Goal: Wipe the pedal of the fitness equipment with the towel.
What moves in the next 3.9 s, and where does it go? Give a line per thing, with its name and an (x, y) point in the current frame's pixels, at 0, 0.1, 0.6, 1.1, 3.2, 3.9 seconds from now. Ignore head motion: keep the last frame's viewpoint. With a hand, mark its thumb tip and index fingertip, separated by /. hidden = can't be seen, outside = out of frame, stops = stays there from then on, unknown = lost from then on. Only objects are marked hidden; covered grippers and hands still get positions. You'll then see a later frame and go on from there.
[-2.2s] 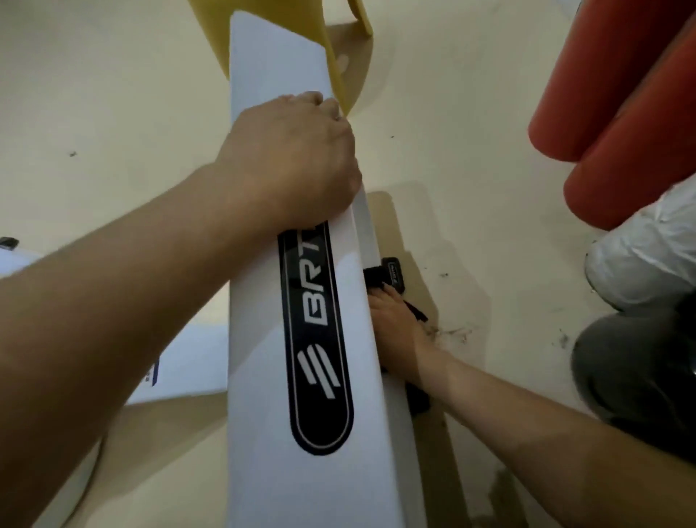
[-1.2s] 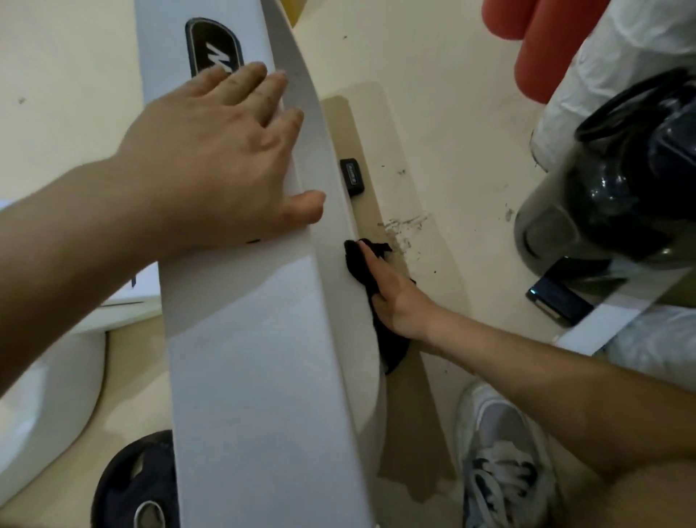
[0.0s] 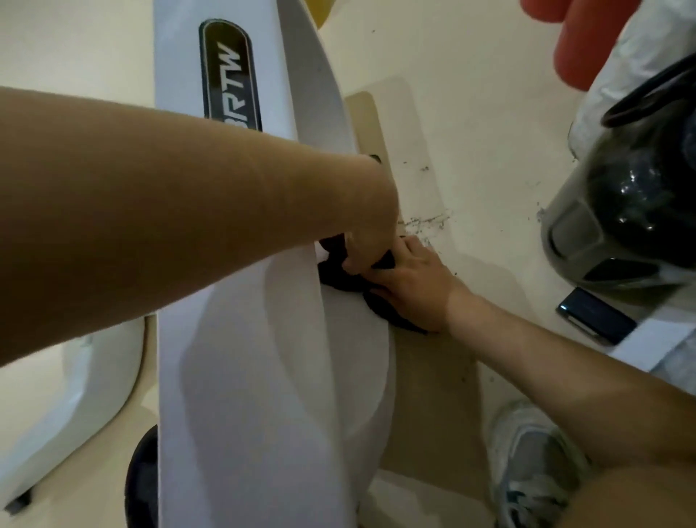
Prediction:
black towel: (359, 277) (345, 242) (364, 220) (373, 311) (312, 42) (345, 57)
right hand: (370, 284)/(347, 259) (369, 261)/(342, 236) (341, 259)/(328, 250) (363, 343)/(343, 327) outside (287, 27)/(310, 37)

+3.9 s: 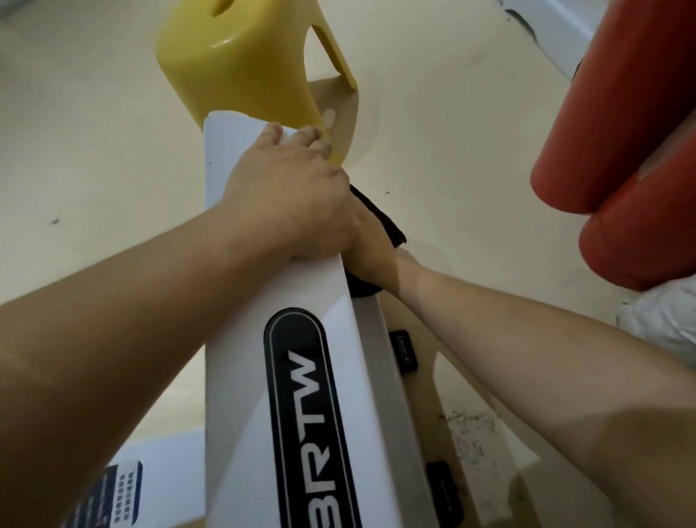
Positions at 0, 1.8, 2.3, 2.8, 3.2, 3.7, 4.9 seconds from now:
black towel: (375, 237) (372, 348) (375, 405) (414, 482) (413, 443) (415, 464) outside
right hand: (321, 219)/(333, 208) (361, 372)/(359, 328) (375, 407)/(370, 376) (393, 525)/(377, 452) (383, 497)/(370, 432) (392, 515)/(378, 443) outside

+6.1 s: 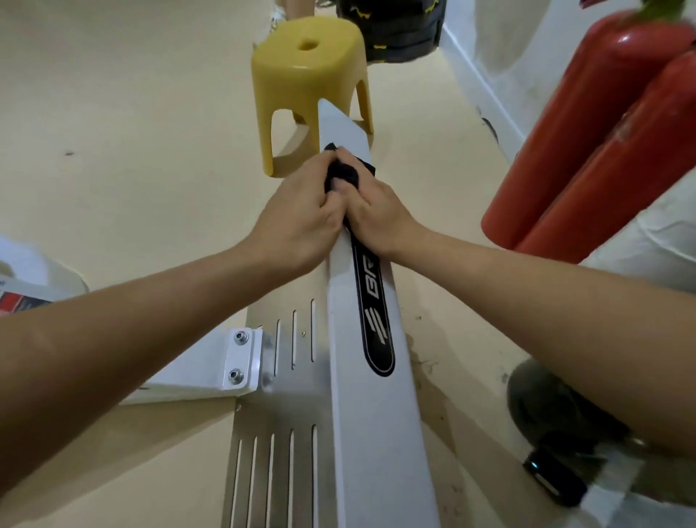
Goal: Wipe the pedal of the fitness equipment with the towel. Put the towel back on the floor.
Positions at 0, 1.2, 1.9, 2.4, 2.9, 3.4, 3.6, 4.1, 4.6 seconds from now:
black towel: (344, 174) hidden hidden hidden hidden hidden hidden outside outside
left hand: (335, 193)/(351, 159) outside unknown
right hand: (330, 178)/(326, 157) outside unknown

